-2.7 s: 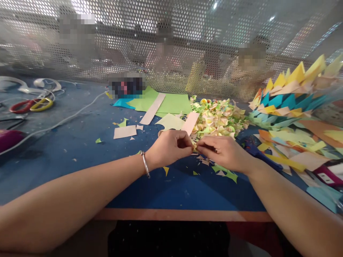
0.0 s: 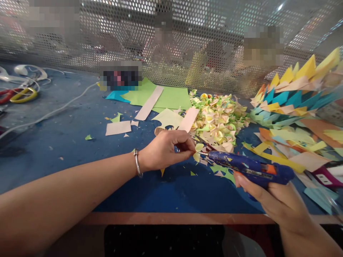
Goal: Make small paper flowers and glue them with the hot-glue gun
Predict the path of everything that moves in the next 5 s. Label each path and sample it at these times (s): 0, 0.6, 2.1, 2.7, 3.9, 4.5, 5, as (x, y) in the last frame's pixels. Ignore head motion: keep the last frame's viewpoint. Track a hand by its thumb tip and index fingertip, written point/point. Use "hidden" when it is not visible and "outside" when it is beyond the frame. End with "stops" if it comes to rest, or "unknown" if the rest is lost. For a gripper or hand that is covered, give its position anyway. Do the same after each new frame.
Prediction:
small yellow paper flower: (198, 153) (197, 154) (185, 126) (186, 127) (186, 130) (186, 132) (190, 140)
blue hot-glue gun: hidden (250, 169) (266, 139) hidden (255, 151) stops
left hand: (191, 153)/(191, 156) (191, 153)/(192, 157) (183, 129)/(179, 125) (182, 129)/(180, 126) (185, 132)/(181, 129) (185, 133)/(182, 131) (183, 140)/(186, 140)

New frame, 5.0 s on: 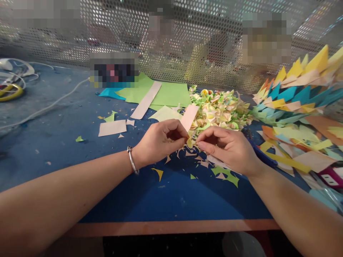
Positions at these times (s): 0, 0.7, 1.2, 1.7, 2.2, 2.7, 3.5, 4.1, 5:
small yellow paper flower: (190, 141) (191, 142) (191, 142) (191, 140) (192, 142) (192, 143) (189, 134) (193, 136) (192, 136)
left hand: (183, 141)/(186, 142) (184, 142)/(188, 144) (183, 142)/(188, 144) (182, 141)/(186, 143) (185, 143)/(187, 146) (185, 143)/(188, 147) (185, 135)/(182, 135) (188, 137)/(189, 139) (187, 135)/(186, 137)
right hand: (198, 145)/(198, 146) (200, 143)/(201, 142) (198, 143)/(199, 142) (195, 146)/(195, 140) (196, 144)/(195, 143) (196, 144)/(196, 144) (196, 142)/(195, 135) (196, 143)/(195, 137) (197, 143)/(195, 133)

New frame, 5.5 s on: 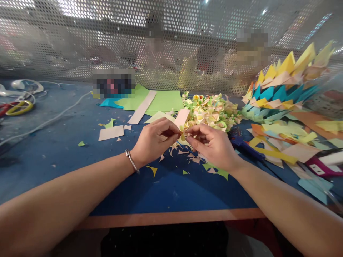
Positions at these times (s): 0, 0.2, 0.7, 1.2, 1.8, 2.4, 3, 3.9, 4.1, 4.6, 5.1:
small yellow paper flower: (182, 133) (183, 133) (181, 133) (197, 113) hidden hidden hidden hidden hidden hidden hidden
pale pink paper strip: (181, 119) (181, 119) (181, 119) (181, 119) (181, 119) (181, 119) (173, 126) (178, 106) (174, 101) (169, 96) (174, 98)
small brown round template: hidden hidden hidden hidden (160, 137) (160, 137) (160, 137) (160, 137) (160, 137) (157, 135) (172, 130)
left hand: (177, 134)/(179, 137) (178, 135)/(179, 137) (179, 132)/(175, 133) (195, 111)/(196, 111) (179, 119)/(183, 119) (162, 132)/(162, 130) (166, 133)/(163, 133) (166, 120)/(163, 117) (165, 118)/(165, 111) (162, 117)/(163, 114) (168, 116)/(165, 118)
right hand: (186, 139)/(186, 136) (186, 139)/(186, 138) (190, 138)/(189, 127) (185, 146)/(185, 148) (182, 153)/(182, 155) (183, 151)/(184, 153) (191, 149)/(186, 148) (189, 147)/(187, 145) (178, 144)/(178, 143) (154, 141)/(158, 135) (175, 131)/(177, 133)

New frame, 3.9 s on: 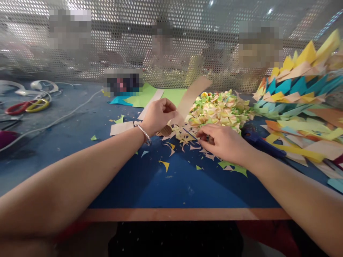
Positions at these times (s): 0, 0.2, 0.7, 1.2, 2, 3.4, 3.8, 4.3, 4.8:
pale pink paper strip: (189, 100) (184, 95) (179, 90) (184, 92) (197, 98) (165, 105) (155, 81) (182, 110) (187, 106)
small brown round template: (166, 131) (166, 131) (167, 131) (183, 124) (189, 129) (172, 111) (170, 104) (184, 117) (189, 116)
small dark scissors: hidden hidden hidden hidden hidden (219, 146) (218, 145) (208, 130) (201, 130)
left hand: (176, 114)/(174, 111) (175, 113)/(175, 105) (172, 112)/(173, 109) (178, 110)/(176, 112) (188, 119)/(185, 120) (174, 110)/(174, 105) (173, 108)/(172, 103) (184, 118)/(187, 115) (191, 117)/(189, 116)
right hand: (201, 142)/(199, 140) (190, 139)/(190, 138) (165, 136)/(168, 130) (187, 124)/(189, 126) (193, 126)/(197, 129) (203, 136)/(210, 138) (209, 141)/(213, 143) (209, 130)/(214, 131) (201, 128)/(203, 130)

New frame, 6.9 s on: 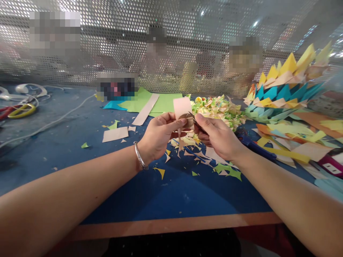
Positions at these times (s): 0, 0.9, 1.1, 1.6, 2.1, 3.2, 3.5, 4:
pale pink paper strip: (182, 107) (184, 106) (185, 111) (185, 111) (185, 112) (187, 102) (196, 101) (209, 98)

